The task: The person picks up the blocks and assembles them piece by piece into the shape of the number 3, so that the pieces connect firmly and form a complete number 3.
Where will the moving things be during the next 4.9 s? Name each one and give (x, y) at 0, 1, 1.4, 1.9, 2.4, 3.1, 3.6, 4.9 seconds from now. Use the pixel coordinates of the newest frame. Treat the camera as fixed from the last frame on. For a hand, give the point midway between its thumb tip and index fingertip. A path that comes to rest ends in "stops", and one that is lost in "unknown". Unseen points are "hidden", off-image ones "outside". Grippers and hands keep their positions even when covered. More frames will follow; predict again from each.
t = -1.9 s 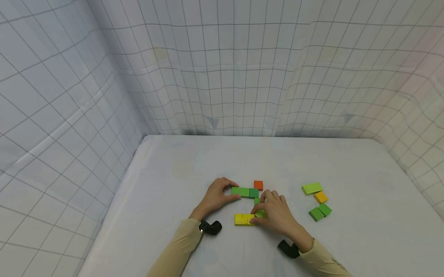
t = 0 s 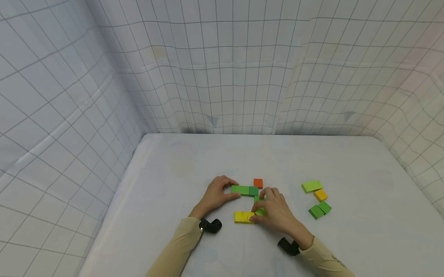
orange-yellow square block: (321, 195) (320, 195) (320, 194) (310, 197) (291, 205) (282, 220) (280, 227) (237, 241)
right hand: (245, 217) (301, 189) (318, 196) (307, 201) (287, 208) (277, 220) (272, 226) (232, 238)

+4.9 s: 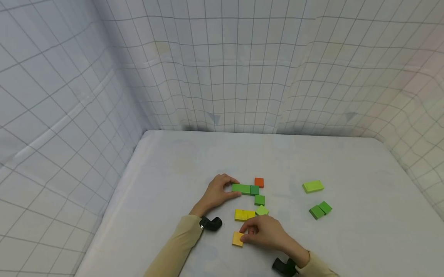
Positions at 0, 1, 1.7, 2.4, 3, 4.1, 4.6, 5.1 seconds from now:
orange-yellow square block: (238, 239) (228, 225) stops
right hand: (233, 236) (223, 228) (226, 229) (236, 237) (229, 234) (243, 219) stops

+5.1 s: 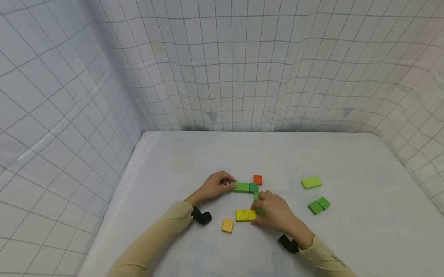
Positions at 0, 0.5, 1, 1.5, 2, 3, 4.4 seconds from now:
orange-yellow square block: (228, 225) (228, 225) (227, 225) (225, 223) (224, 215) (225, 211) (227, 211)
right hand: (245, 218) (244, 217) (220, 225) (218, 226) (216, 216) (220, 212) (223, 213)

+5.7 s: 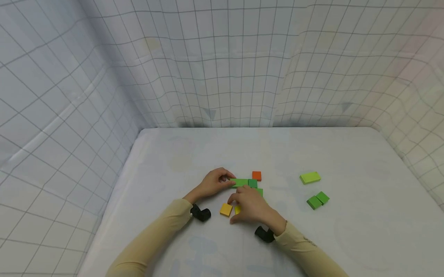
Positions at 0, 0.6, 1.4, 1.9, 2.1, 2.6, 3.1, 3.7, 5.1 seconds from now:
right hand: (222, 214) (226, 214) (216, 212) (217, 212) (219, 210) (221, 211) (250, 192) (244, 210) (237, 210)

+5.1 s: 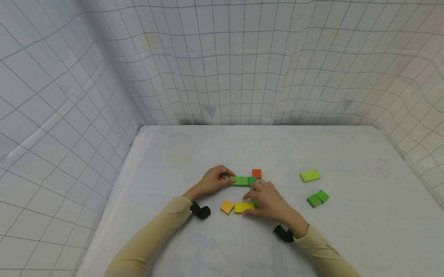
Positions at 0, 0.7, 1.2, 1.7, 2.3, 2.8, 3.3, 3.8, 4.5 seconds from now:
green square block: (314, 201) (314, 201) (314, 201) (314, 201) (314, 201) (314, 200) (313, 200) (312, 199) (291, 192)
right hand: (237, 208) (222, 213) (222, 210) (223, 210) (238, 200) (297, 194) (304, 200) (307, 207) (289, 194)

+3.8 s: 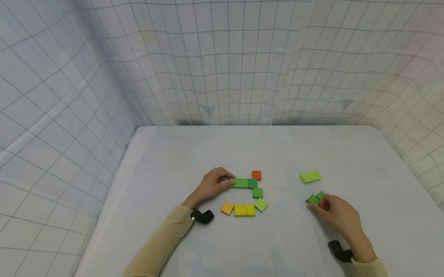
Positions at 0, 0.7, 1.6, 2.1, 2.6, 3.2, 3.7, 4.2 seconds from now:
green square block: (313, 201) (292, 194) (272, 178) (262, 165) (255, 165) stops
lime green rectangular block: (311, 176) (311, 176) (311, 176) (311, 176) (311, 176) (311, 176) (310, 177) (296, 164)
right hand: (307, 208) (289, 196) (269, 178) (260, 165) (252, 165) (253, 162) (303, 171) (291, 164)

